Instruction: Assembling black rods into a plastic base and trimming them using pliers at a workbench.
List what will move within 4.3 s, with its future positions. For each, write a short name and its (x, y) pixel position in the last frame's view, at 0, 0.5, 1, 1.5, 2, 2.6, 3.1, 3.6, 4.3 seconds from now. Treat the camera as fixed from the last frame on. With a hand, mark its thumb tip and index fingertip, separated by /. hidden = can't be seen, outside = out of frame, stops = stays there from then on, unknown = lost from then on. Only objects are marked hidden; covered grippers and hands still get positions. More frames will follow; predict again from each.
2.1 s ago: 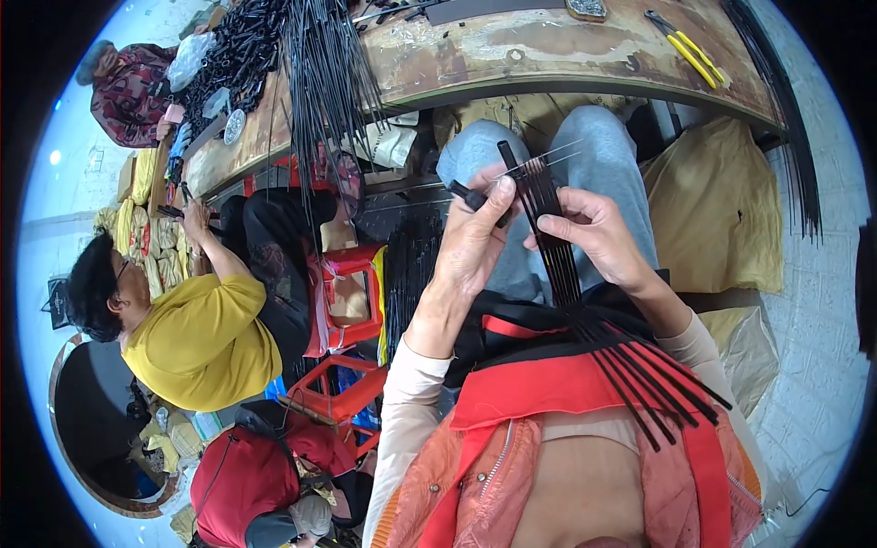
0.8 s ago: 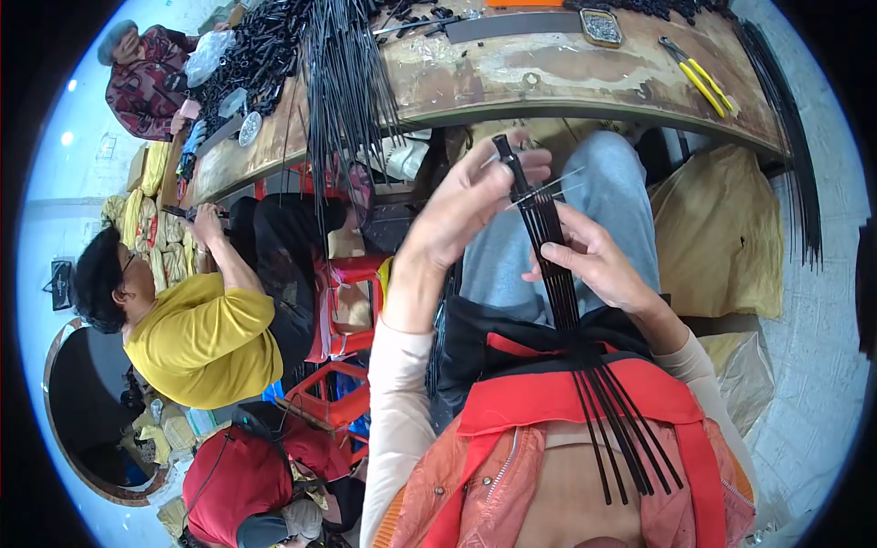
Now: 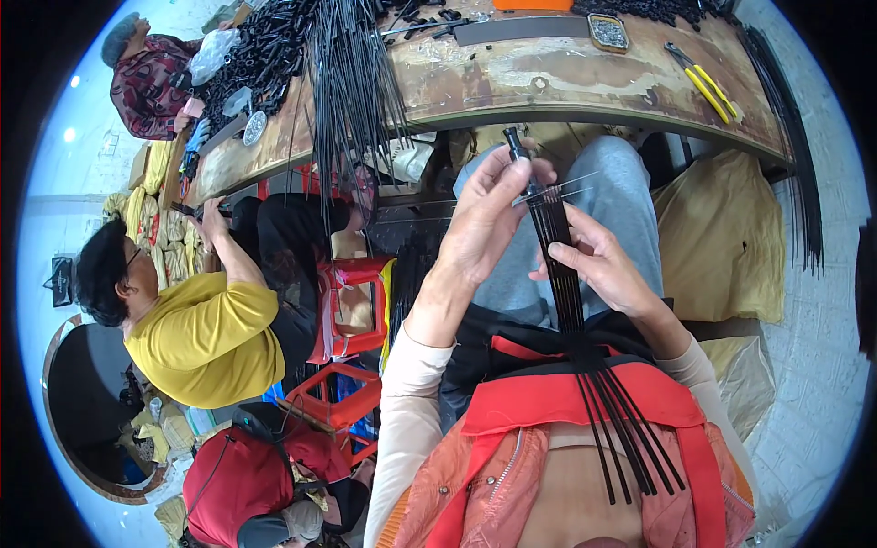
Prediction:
bundle of thin black rods: (571, 323) (573, 325) (574, 324) (574, 327) (574, 329) (575, 330) (575, 329) (556, 275) (527, 222)
black plastic tubular base: (519, 156) (523, 153) (524, 156) (526, 164) (521, 168) (519, 169) (519, 171) (511, 166) (474, 137)
left hand: (525, 165)/(531, 150) (531, 169)/(521, 152) (523, 166)/(525, 147) (528, 178)/(535, 160) (529, 213)/(514, 199) (528, 209)/(502, 165) (526, 215)/(520, 169) (518, 213)/(516, 181) (496, 184)/(494, 147)
right hand: (554, 248)/(538, 209) (556, 247)/(541, 208) (557, 245)/(540, 205) (560, 246)/(542, 205) (556, 248)/(538, 210) (555, 247)/(537, 209) (554, 249)/(529, 221) (548, 235)/(535, 217) (526, 204)/(520, 196)

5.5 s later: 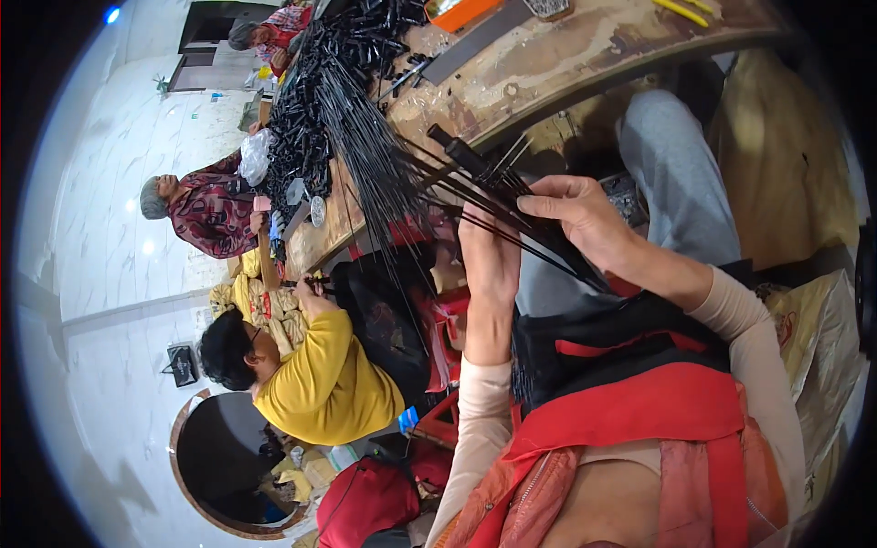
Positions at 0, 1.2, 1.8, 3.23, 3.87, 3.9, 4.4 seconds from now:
bundle of thin black rods: (528, 227) (527, 248) (533, 252) (553, 214) (556, 231) (555, 234) (561, 241)
black plastic tubular base: (463, 155) (459, 176) (479, 187) (534, 180) (549, 184) (548, 187) (565, 196)
yellow-handled pliers: (680, 10) (680, 10) (680, 10) outside (617, 246) (615, 248) (640, 276)
left hand: (482, 196)/(497, 173) (513, 199)/(506, 190) (524, 212)/(532, 207) (576, 197)/(570, 191) (592, 228)/(601, 202) (593, 231)/(601, 203) (602, 253)/(616, 210)
right hand: (530, 205)/(520, 196) (524, 216)/(531, 201) (538, 221)/(521, 217) (663, 28)/(654, 32) (663, 240)/(620, 206) (664, 239)/(620, 205) (670, 316)/(657, 257)

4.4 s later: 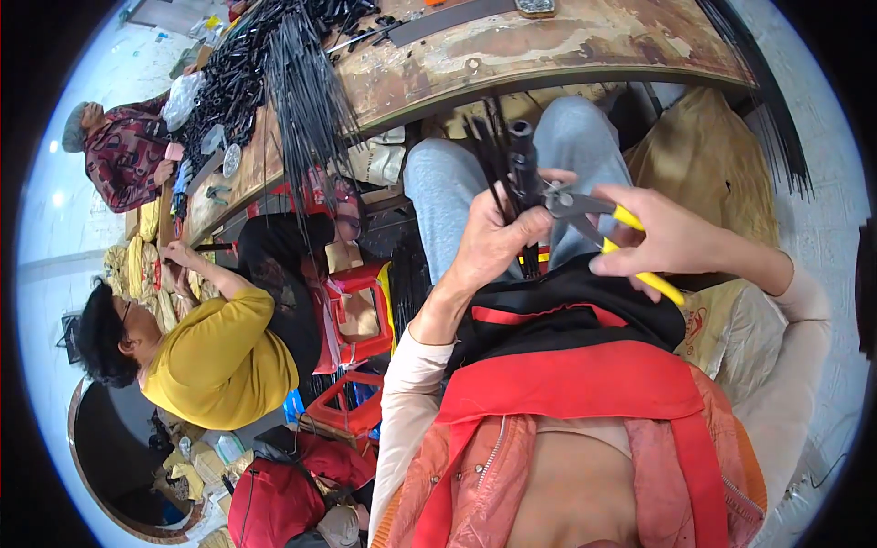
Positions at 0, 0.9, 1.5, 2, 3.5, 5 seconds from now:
bundle of thin black rods: (510, 199) (500, 188) (485, 187) (481, 203) (486, 196) (461, 192)
black plastic tubular base: (522, 156) (510, 143) (484, 141) (486, 159) (480, 146) (454, 155)
yellow-handled pliers: (603, 226) (597, 202) (562, 175) (570, 213) (570, 182) (534, 156)
left hand: (554, 211)/(566, 179) (543, 192)/(557, 166) (517, 183)/(534, 174) (515, 212)/(518, 194) (518, 187)/(518, 208) (500, 187)/(492, 186)
right hand: (613, 280)/(596, 230) (636, 238)/(629, 207) (585, 208)/(593, 172) (579, 217)/(587, 256) (573, 200)/(602, 201) (581, 168)/(524, 133)

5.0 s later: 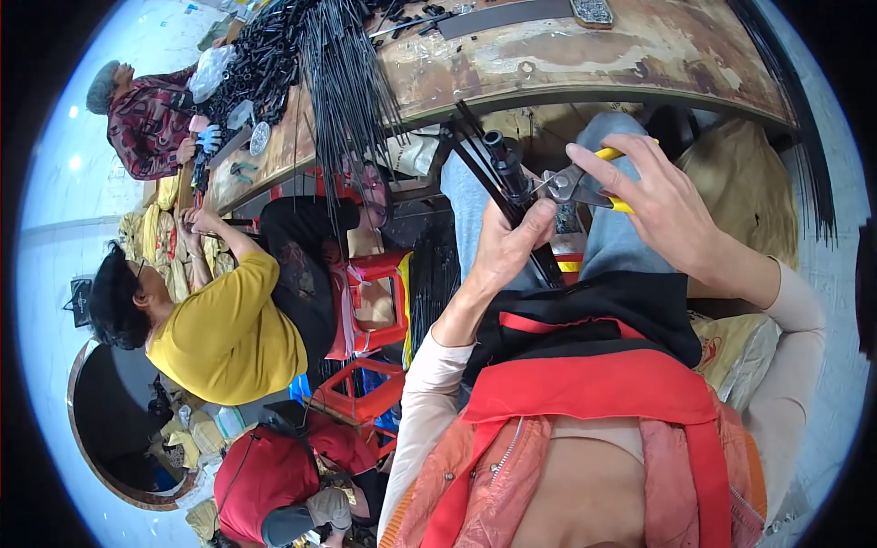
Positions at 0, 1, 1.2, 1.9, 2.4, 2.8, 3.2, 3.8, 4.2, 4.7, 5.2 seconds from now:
bundle of thin black rods: (510, 203) (513, 208) (517, 208) (509, 196) (516, 204) (514, 196) (510, 201) (515, 214) (520, 210) (518, 208) (522, 158)
black plastic tubular base: (506, 164) (519, 169) (522, 167) (515, 154) (527, 159) (517, 148) (508, 150) (523, 174) (524, 168) (514, 170) (521, 118)
yellow-handled pliers: (598, 184) (607, 210) (611, 204) (602, 201) (615, 217) (607, 199) (598, 191) (601, 238) (606, 228) (609, 201) (587, 22)
left hand: (551, 204)/(540, 200) (553, 214)/(550, 202) (558, 213)/(553, 203) (547, 194)/(547, 162) (552, 201)/(569, 172) (549, 184)/(561, 160) (540, 185)/(557, 164) (549, 218)/(559, 197) (558, 212)/(557, 201) (548, 198)/(545, 165) (536, 137)/(553, 142)
right hand: (628, 192)/(580, 152) (630, 247)/(604, 184) (634, 232)/(607, 172) (631, 247)/(607, 209) (638, 261)/(612, 222) (642, 236)/(618, 201) (635, 224)/(620, 176) (596, 248)/(605, 274) (613, 235)/(611, 261) (617, 210)/(628, 209) (612, 18)/(607, 14)

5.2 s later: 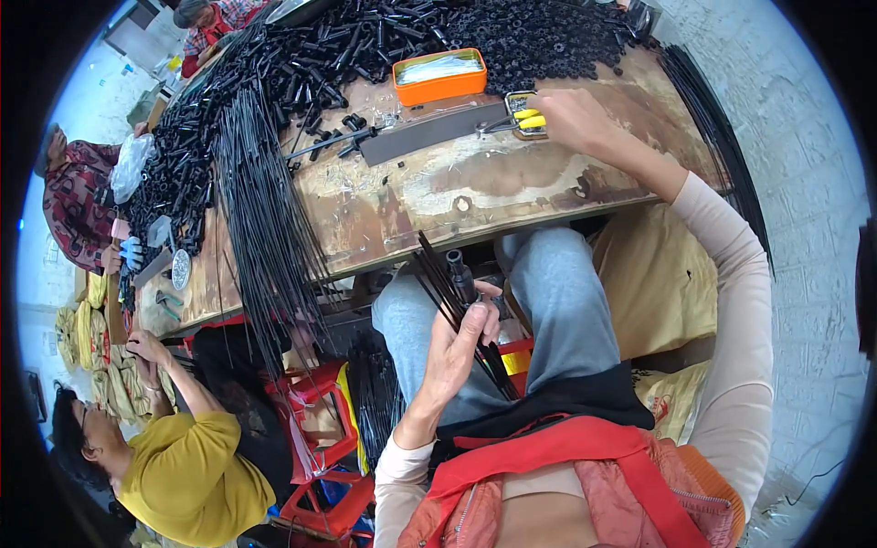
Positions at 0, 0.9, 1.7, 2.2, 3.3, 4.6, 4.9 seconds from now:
bundle of thin black rods: (466, 322) (446, 384) (500, 364) (511, 370) (496, 378) (491, 375) (484, 370)
black plastic tubular base: (460, 275) (433, 339) (505, 321) (521, 332) (506, 341) (509, 345) (483, 319)
yellow-handled pliers: (518, 122) (564, 88) (628, 291) (638, 324) (582, 308) (590, 371) (558, 347)
left hand: (480, 303)/(495, 294) (458, 370)/(475, 351) (522, 360)/(534, 314) (514, 380)/(542, 314) (487, 389)/(531, 307) (482, 373)/(538, 353) (464, 347)/(514, 329)
right hand: (545, 116)/(539, 110) (532, 99)/(533, 105) (581, 325)/(578, 318) (559, 363)/(572, 342) (544, 357)/(552, 333) (604, 395)/(597, 370) (576, 363)/(558, 335)

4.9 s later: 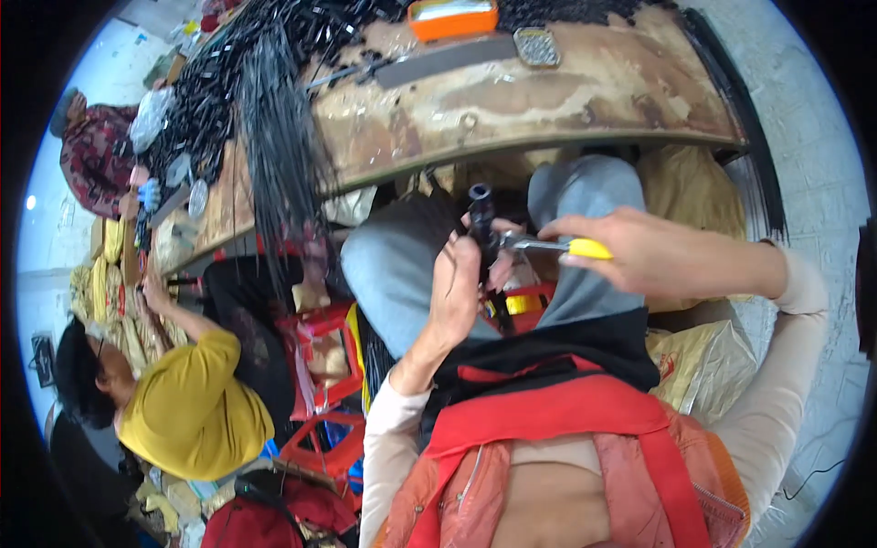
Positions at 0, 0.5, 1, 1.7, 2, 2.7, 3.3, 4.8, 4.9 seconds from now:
bundle of thin black rods: (480, 267) (456, 233) (321, 343) (483, 296) (528, 281) (518, 306) (527, 262) (549, 292) (548, 293)
black plastic tubular base: (481, 214) (451, 174) (195, 422) hidden hidden hidden hidden hidden hidden
yellow-handled pliers: (556, 245) (550, 129) (587, 102) stops
left hand: (458, 234)/(514, 233) (427, 190)/(478, 164) (216, 445)/(209, 344) (501, 254)/(522, 251) (521, 263)/(515, 228) (509, 282)/(500, 268) (520, 239)/(523, 223) (572, 252)/(574, 218) (572, 252)/(574, 218)
right hand: (575, 266)/(558, 240) (554, 156)/(562, 116) (549, 342)/(533, 330) (588, 293)/(587, 252) (531, 265)/(527, 239) (532, 294)/(543, 265) (555, 199)/(555, 186) (602, 206)/(588, 194) (601, 207)/(588, 196)

